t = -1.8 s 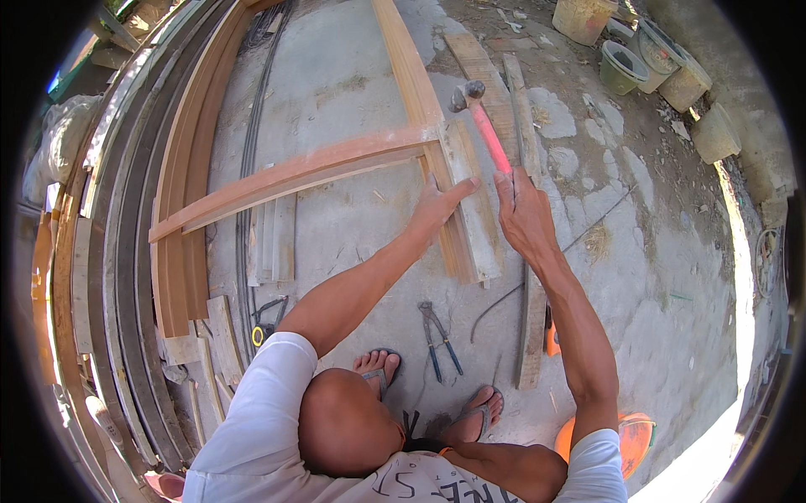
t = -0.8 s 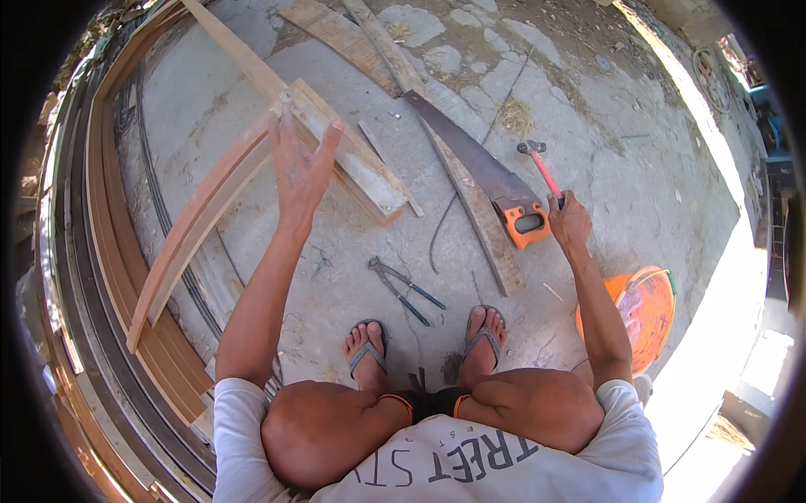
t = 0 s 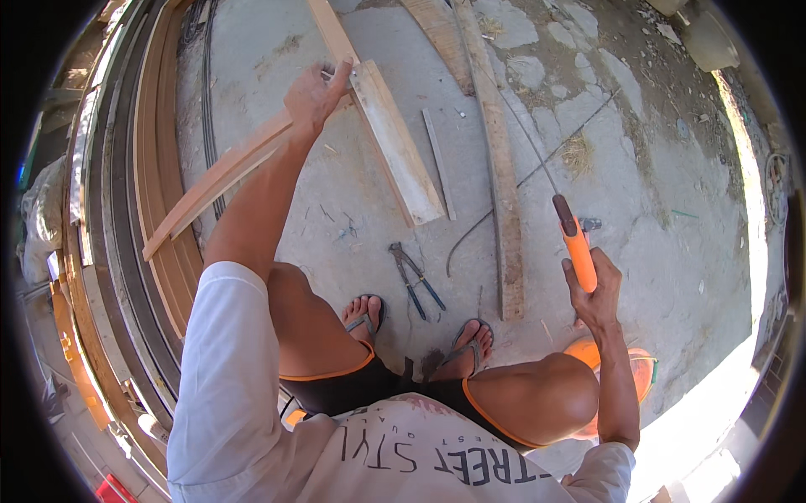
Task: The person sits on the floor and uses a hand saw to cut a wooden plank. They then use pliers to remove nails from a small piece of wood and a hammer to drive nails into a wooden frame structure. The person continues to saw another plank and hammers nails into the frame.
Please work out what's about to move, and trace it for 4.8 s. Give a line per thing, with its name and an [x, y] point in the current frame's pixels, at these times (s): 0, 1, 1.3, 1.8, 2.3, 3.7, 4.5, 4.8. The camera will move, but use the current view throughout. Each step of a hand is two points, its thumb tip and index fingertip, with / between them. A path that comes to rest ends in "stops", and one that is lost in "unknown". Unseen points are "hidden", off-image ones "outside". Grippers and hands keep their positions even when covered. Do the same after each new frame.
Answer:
hand saw with orange handle: [555, 192] [412, 169] [416, 176] [408, 161] [401, 157] [424, 203] [349, 61] [411, 201]
left hand: [347, 60]/[332, 74] [367, 70]/[349, 95] [366, 70]/[346, 97] [368, 71]/[350, 97] [351, 66]/[344, 95] stops
right hand: [566, 263]/[578, 263] [447, 282]/[466, 280] [451, 291]/[466, 282] [453, 271]/[458, 257] [465, 263]/[462, 257] [479, 311]/[475, 293] [420, 153]/[430, 172] [480, 322]/[476, 308]

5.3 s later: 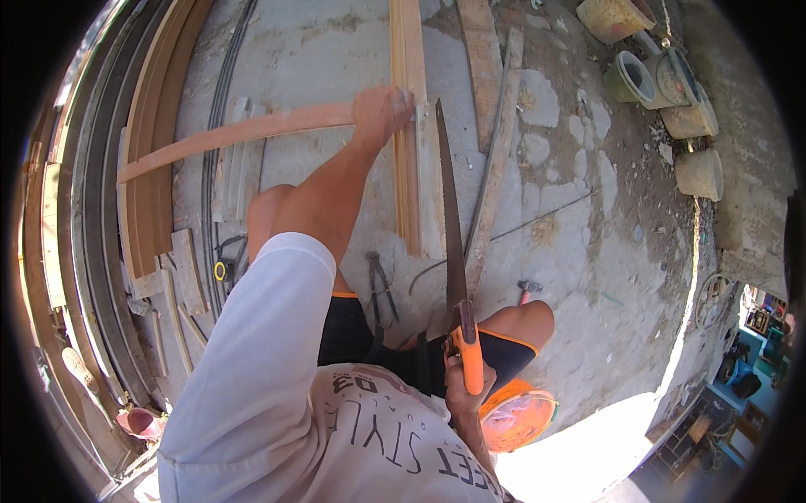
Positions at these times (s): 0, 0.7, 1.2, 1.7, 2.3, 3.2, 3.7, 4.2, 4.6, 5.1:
hand saw with orange handle: [456, 267] [448, 131] [456, 256] [459, 242] [457, 271] [450, 210] [456, 198] [453, 175] [454, 163] [456, 184]
left hand: [408, 94]/[391, 107] [397, 94]/[373, 82] [391, 126]/[354, 103] [390, 123]/[355, 101] [389, 121]/[357, 106] [384, 118]/[357, 103] [398, 119]/[369, 99] stops
right hand: [456, 344]/[454, 333] [456, 187]/[461, 172] [466, 325]/[469, 294] [471, 319]/[468, 289] [469, 345]/[468, 316] [473, 293]/[468, 264] [491, 268]/[477, 252] [488, 237]/[477, 232] [472, 240]/[470, 213] [477, 256]/[472, 230]

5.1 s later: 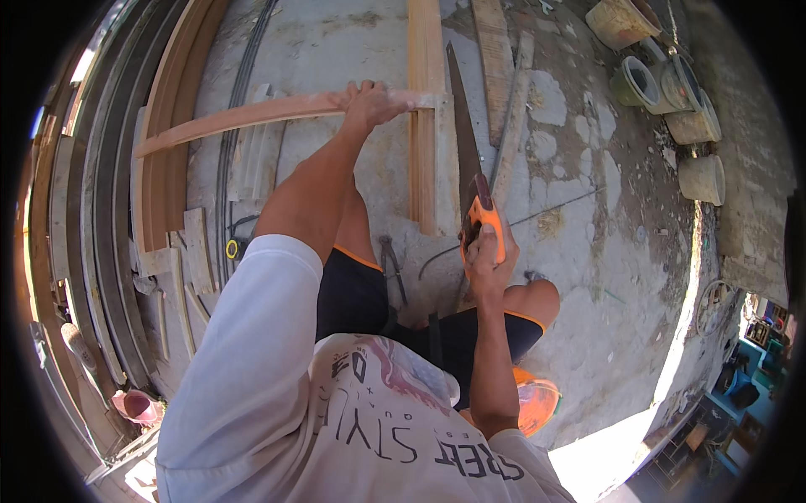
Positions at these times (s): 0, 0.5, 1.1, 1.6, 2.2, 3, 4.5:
hand saw with orange handle: [470, 163] [468, 174] [471, 139] [472, 149] [472, 143] [481, 253] [471, 241]
right hand: [489, 230]/[484, 208] [486, 235]/[484, 213] [487, 209]/[484, 190] [493, 216]/[487, 197] [491, 205]/[484, 187] [502, 325]/[497, 294] [487, 311]/[484, 284]

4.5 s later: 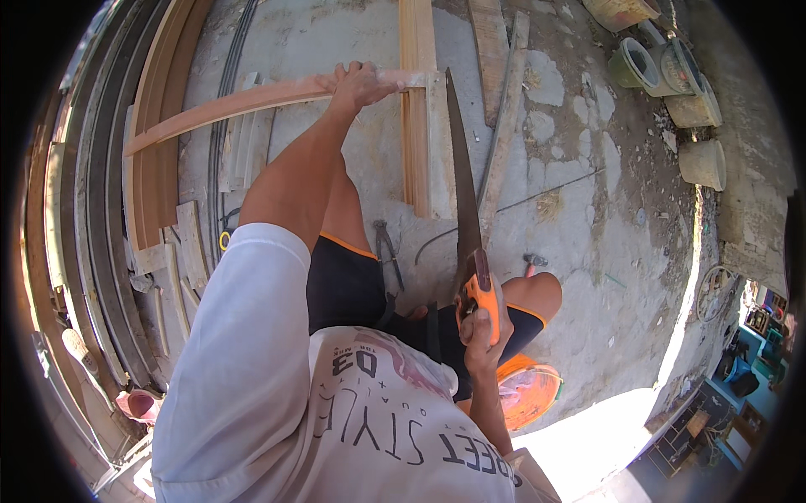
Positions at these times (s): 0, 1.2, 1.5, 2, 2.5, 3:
hand saw with orange handle: [469, 224] [468, 230] [461, 151] [461, 143] [461, 110] [464, 118]
right hand: [486, 298]/[483, 269] [485, 305]/[485, 274] [481, 221]/[475, 201] [482, 215]/[477, 194] [480, 164]/[471, 155] [469, 182]/[462, 199]

